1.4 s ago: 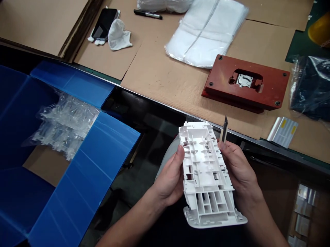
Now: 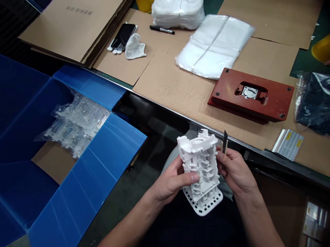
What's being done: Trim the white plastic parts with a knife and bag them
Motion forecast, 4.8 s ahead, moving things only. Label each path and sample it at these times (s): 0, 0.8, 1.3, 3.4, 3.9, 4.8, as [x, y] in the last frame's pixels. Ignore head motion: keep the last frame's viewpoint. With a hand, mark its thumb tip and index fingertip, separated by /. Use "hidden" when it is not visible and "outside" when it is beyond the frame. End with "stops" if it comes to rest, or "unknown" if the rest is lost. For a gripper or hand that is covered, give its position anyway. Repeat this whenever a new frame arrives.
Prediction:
white molded plastic part: [200, 172] [199, 167] [195, 157] hidden hidden [155, 147]
slim craft knife: [224, 148] [222, 150] [215, 144] [205, 171] [208, 168] [218, 163]
left hand: [200, 176]/[201, 154] [204, 195]/[202, 159] [201, 182]/[202, 154] unknown
right hand: [215, 152]/[212, 154] [211, 155]/[207, 155] [206, 148]/[210, 157] [218, 179]/[214, 166] [228, 174]/[209, 159] [226, 165]/[221, 167]

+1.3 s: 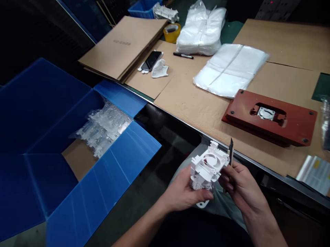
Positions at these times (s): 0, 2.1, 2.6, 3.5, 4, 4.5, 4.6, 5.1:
white molded plastic part: [208, 170] hidden hidden [172, 154] [186, 161] [202, 171] [202, 172] [205, 173]
slim craft knife: [230, 159] [223, 181] [226, 179] [235, 177] [246, 182] [223, 167] [222, 168] [225, 169]
right hand: [220, 162]/[223, 173] [233, 195]/[228, 181] [244, 192]/[224, 173] [241, 183]/[235, 184] [236, 185]/[228, 174] [218, 238]/[194, 202] [220, 243]/[194, 205] [221, 236]/[197, 201]

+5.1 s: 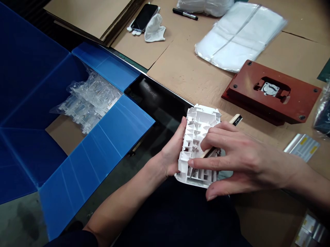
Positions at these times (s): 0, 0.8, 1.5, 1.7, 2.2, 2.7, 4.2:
white molded plastic part: [198, 145] [185, 129] [151, 108] [150, 106] [151, 106] [152, 106] [160, 115]
slim craft knife: [222, 137] [213, 132] [229, 122] [228, 130] [224, 134] [220, 134] [237, 148]
left hand: [187, 120]/[215, 130] [178, 113]/[195, 116] [171, 113]/[155, 93] [172, 113]/[152, 91] [177, 115]/[150, 90] [177, 116]/[150, 91] [168, 116]/[152, 99]
right hand: [210, 197]/[188, 168] [195, 143]/[195, 125] [219, 121]/[218, 109] [213, 129]/[213, 110] [206, 135]/[213, 113] [206, 135]/[210, 116] [222, 147]/[220, 143]

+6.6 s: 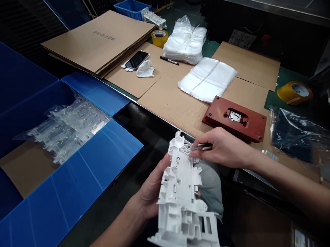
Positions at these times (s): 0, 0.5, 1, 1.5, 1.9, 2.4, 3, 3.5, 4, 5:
white molded plastic part: [181, 192] [186, 185] [195, 189] [196, 189] [197, 189] [197, 189] [199, 188] [199, 188] [201, 173] [196, 190]
slim craft knife: [202, 148] [224, 144] [226, 150] [224, 148] [222, 149] [219, 148] [218, 150] [220, 151] [226, 157] [229, 156]
left hand: [171, 153]/[195, 167] [176, 152]/[202, 157] [184, 153]/[214, 163] [184, 152]/[213, 160] [183, 153]/[211, 160] [183, 153]/[211, 159] [185, 158]/[206, 162] [187, 161]/[203, 161] [204, 191]/[196, 153] [185, 163]/[200, 160]
right hand: [192, 153]/[194, 155] [213, 137]/[205, 136] [215, 145]/[207, 145] [214, 144]/[209, 154] [213, 144]/[210, 156] [211, 144]/[207, 151] [211, 146]/[205, 150] [211, 146]/[204, 145] [214, 155]/[204, 151] [213, 152]/[210, 146]

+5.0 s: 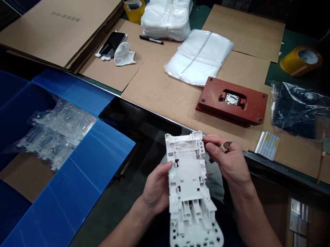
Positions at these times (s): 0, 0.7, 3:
white molded plastic part: [189, 189] [188, 187] [200, 185]
left hand: [175, 162]/[193, 154] [174, 162]/[194, 160] [188, 158]/[203, 158]
right hand: [206, 145]/[202, 139] [208, 147]/[207, 139] [261, 141]/[266, 142]

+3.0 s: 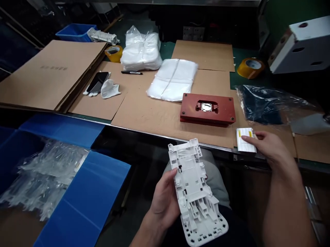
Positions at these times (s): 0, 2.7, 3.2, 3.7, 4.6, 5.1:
white molded plastic part: [195, 191] hidden hidden [188, 215] [195, 231] [192, 226]
slim craft knife: hidden hidden hidden [213, 232] outside [215, 241]
silver plate with yellow tabs: [246, 140] hidden hidden [188, 220] [191, 243] [192, 232]

